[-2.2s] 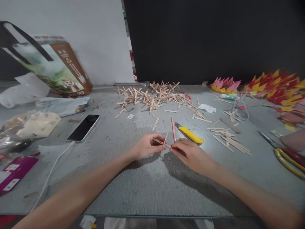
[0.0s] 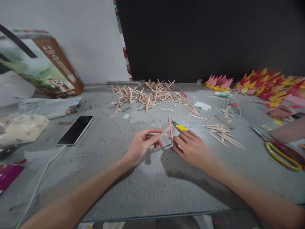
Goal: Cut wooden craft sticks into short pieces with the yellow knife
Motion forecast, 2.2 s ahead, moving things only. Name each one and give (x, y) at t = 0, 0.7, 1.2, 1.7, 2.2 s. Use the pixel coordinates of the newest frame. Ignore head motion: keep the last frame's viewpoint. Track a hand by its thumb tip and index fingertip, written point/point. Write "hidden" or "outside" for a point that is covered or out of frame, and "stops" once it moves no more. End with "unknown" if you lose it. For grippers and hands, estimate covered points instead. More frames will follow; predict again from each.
single wooden craft stick: (165, 131) (165, 133) (164, 134) (165, 135) (170, 135)
left hand: (161, 136)/(163, 133) (163, 138)/(166, 135) (165, 140)/(166, 129) (166, 142)/(167, 131) (158, 135)/(159, 132)
right hand: (174, 143)/(176, 144) (174, 142)/(175, 145) (175, 143)/(170, 141) stops

